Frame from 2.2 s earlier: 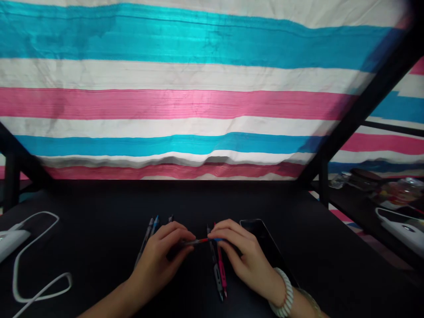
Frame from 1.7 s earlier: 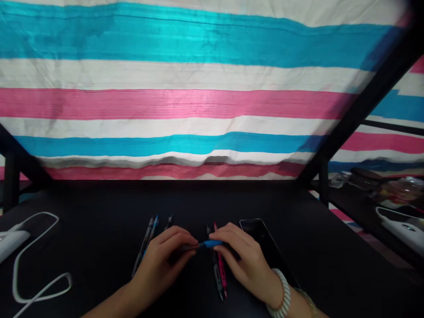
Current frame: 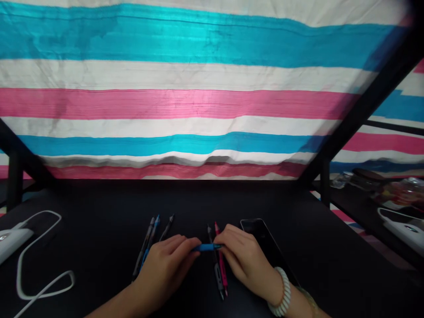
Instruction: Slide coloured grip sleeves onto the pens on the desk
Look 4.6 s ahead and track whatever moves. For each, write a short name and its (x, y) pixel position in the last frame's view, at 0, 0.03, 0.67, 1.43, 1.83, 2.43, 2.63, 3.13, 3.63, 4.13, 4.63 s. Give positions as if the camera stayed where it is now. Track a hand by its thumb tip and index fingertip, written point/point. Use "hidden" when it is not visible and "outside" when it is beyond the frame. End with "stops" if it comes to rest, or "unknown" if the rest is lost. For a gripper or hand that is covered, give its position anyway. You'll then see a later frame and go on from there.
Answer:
pen with blue grip and pink top: (201, 247) (201, 249) (201, 251) (200, 257) (201, 256) (201, 254) (202, 253) (200, 249) (202, 257) (203, 261) (193, 240)
left hand: (196, 252)/(203, 246) (197, 253)/(203, 246) (197, 253)/(201, 247) (201, 262)/(204, 249) (201, 262)/(203, 252) (196, 261)/(208, 249) (199, 257)/(203, 256) (195, 253)/(199, 247) (194, 259)/(199, 251) (188, 265)/(199, 253) (186, 237)/(178, 203)
right hand: (221, 245)/(212, 250) (221, 246)/(213, 252) (213, 256)/(212, 252) (213, 259)/(220, 266) (211, 257)/(217, 261) (212, 254)/(221, 261) (215, 252)/(224, 261) (212, 251)/(216, 257) (214, 251)/(228, 279) (216, 248)/(234, 272) (203, 261)/(207, 282)

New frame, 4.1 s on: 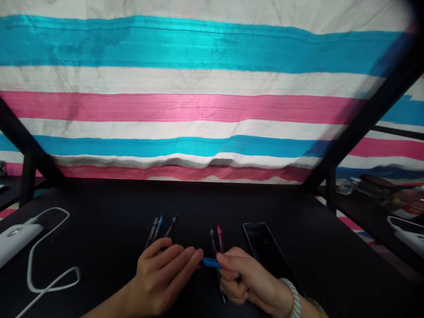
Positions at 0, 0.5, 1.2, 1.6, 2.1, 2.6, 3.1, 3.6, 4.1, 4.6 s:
pen with blue grip and pink top: (206, 262) (198, 242) (188, 256) (186, 255) (176, 240) (176, 250) (173, 244) (170, 238) stops
pen with grey grip: (215, 249) (215, 249) (215, 249) (215, 249) (215, 249) (215, 249) (215, 249) (212, 259) (209, 247) (208, 261)
left hand: (191, 265)/(202, 255) (189, 238)/(182, 204) (190, 237)/(185, 218) (191, 237)/(185, 215) (181, 221)/(172, 200) (182, 228)/(187, 212) (192, 235)/(204, 226) (198, 245)/(205, 247) (202, 247)/(199, 247) (207, 253)/(189, 275)
right hand: (218, 251)/(237, 276) (205, 263)/(208, 284) (213, 258)/(212, 276) (214, 258)/(213, 274) (215, 256)/(214, 271) (220, 246)/(218, 261) (229, 232)/(226, 245) (228, 233)/(225, 242) (219, 244)/(216, 249) (219, 247)/(214, 249)

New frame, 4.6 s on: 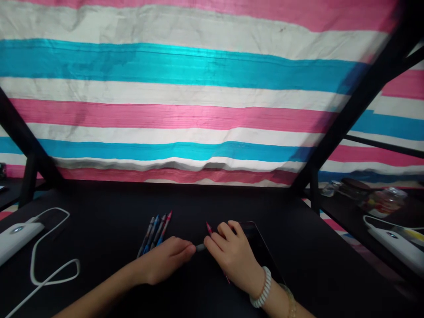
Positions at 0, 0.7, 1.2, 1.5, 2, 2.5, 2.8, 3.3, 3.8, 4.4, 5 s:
pen with grey grip: (198, 248) (201, 238) (200, 236) (199, 233) (201, 232) (202, 232) (203, 228) (204, 223) (209, 227) (212, 219) (203, 224)
left hand: (199, 246)/(182, 266) (196, 241)/(193, 241) (195, 242)/(196, 235) (190, 240)/(193, 238) (191, 237)/(193, 236) (183, 225)/(192, 226) (181, 219)/(187, 217) (184, 220)/(187, 218) (184, 219)/(185, 217) (184, 222)/(186, 221) (187, 226)/(192, 223)
right hand: (210, 242)/(206, 244) (211, 230)/(213, 250) (210, 233)/(213, 240) (211, 230)/(212, 240) (211, 232)/(212, 241) (211, 245)/(212, 239) (215, 240)/(215, 237) (217, 237)/(217, 235) (213, 239)/(214, 234) (220, 227)/(223, 228) (225, 228)/(217, 226)

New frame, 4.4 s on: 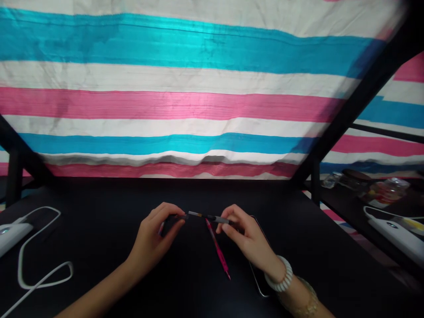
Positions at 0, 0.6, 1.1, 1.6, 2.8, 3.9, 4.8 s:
pen with grey grip: (211, 217) (202, 223) (198, 235) (198, 235) (197, 232) (199, 237) (177, 235)
left hand: (181, 219)/(183, 217) (185, 223)/(190, 220) (193, 239)/(194, 235) (192, 237)/(194, 234) (190, 234)/(193, 231) (185, 237)/(198, 233) (179, 212)/(175, 196)
right hand: (220, 223)/(223, 224) (224, 224)/(217, 222) (221, 231)/(210, 234) (207, 240)/(205, 223) (212, 233)/(213, 234) (209, 233)/(225, 249) (208, 233)/(206, 249)

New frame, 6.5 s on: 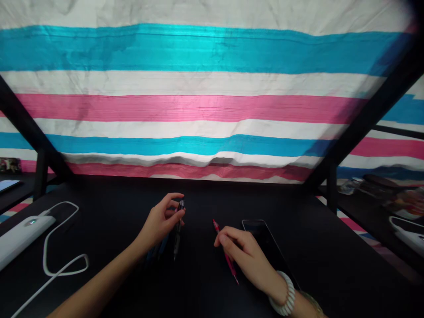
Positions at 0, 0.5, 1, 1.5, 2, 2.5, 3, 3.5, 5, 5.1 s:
pen with grey grip: (178, 230) (172, 229) (175, 223) (178, 217) stops
pink pen with pink grip: (227, 254) (227, 254) (210, 236) (207, 237) (205, 240) (207, 234) (207, 230) (207, 229) (207, 226) (208, 226)
left hand: (186, 210)/(184, 198) (178, 220)/(185, 208) (203, 242)/(214, 226) (194, 239)/(196, 245) (195, 238)/(189, 254) (191, 234)/(194, 240) (191, 231)/(192, 237) (191, 230)/(193, 233) (189, 216)/(186, 204) (187, 213)/(184, 204)
right hand: (218, 232)/(215, 248) (218, 248)/(234, 251) (220, 239)/(217, 242) (226, 239)/(221, 246) (220, 236)/(217, 239) (220, 226)/(224, 249) (219, 228)/(218, 232) (219, 226)/(224, 237) (219, 238)/(221, 236) (220, 235)/(221, 233)

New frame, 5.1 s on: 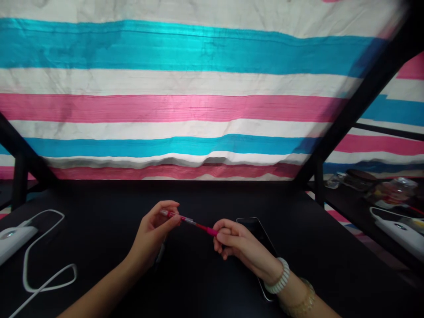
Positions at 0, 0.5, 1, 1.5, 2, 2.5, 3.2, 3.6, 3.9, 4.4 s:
pink pen with pink grip: (201, 227) (211, 221) (217, 220) (216, 217) (219, 222) (213, 217) (204, 229) stops
left hand: (181, 215)/(177, 206) (184, 220)/(177, 218) (183, 220)/(186, 205) (186, 221)/(188, 213) (186, 220)/(187, 216) (187, 225)/(190, 221) (193, 234)/(197, 229) (195, 237)/(200, 233) (194, 237)/(200, 231) (191, 234)/(197, 230)
right hand: (215, 235)/(215, 233) (222, 227)/(220, 226) (224, 228)/(222, 223) (222, 224)/(220, 220) (219, 226)/(218, 228) (226, 217)/(230, 219) (221, 227)/(219, 227) (216, 231)/(219, 234) (214, 236)/(213, 217) (218, 232)/(215, 229)

